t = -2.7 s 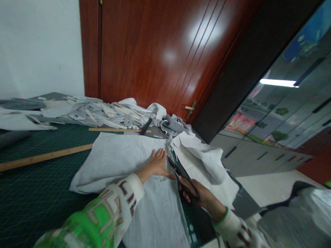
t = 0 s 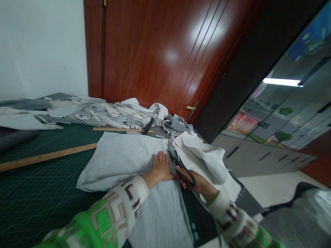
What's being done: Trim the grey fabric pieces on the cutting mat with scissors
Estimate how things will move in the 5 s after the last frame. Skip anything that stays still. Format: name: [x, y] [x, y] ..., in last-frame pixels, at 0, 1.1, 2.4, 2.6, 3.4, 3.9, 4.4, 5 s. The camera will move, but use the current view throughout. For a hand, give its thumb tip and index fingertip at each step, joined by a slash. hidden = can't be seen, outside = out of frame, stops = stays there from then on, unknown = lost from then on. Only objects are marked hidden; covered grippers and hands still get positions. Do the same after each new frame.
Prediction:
black tailor's scissors: [179, 169] [179, 164] [178, 163] [178, 162] [177, 161] [177, 159] [187, 159] [206, 157]

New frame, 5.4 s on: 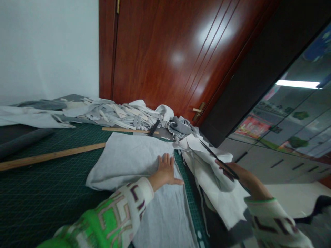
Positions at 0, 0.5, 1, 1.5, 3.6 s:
black tailor's scissors: [208, 165] [199, 171] [192, 169] [189, 168] [181, 159]

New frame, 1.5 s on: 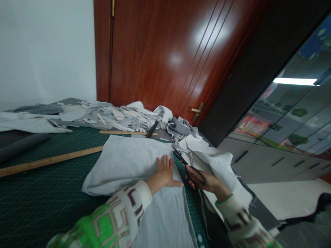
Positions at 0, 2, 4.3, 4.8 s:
black tailor's scissors: [188, 169] [181, 161] [178, 157] [177, 158]
right hand: [185, 164]/[187, 178] [177, 159]/[181, 170] [175, 154]/[176, 163] [174, 156]/[174, 163]

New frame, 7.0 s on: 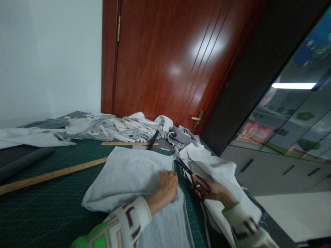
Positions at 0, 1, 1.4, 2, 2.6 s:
black tailor's scissors: [193, 177] [190, 176] [186, 172] [182, 171] [182, 172]
right hand: [191, 175]/[194, 188] [188, 177]/[190, 181] [183, 171]/[186, 179] [177, 168]/[181, 176] [177, 169]/[181, 177]

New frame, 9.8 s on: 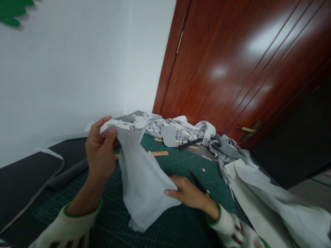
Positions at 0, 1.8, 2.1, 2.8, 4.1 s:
large light grey fabric piece: [144, 180] hidden hidden [132, 242] [230, 226]

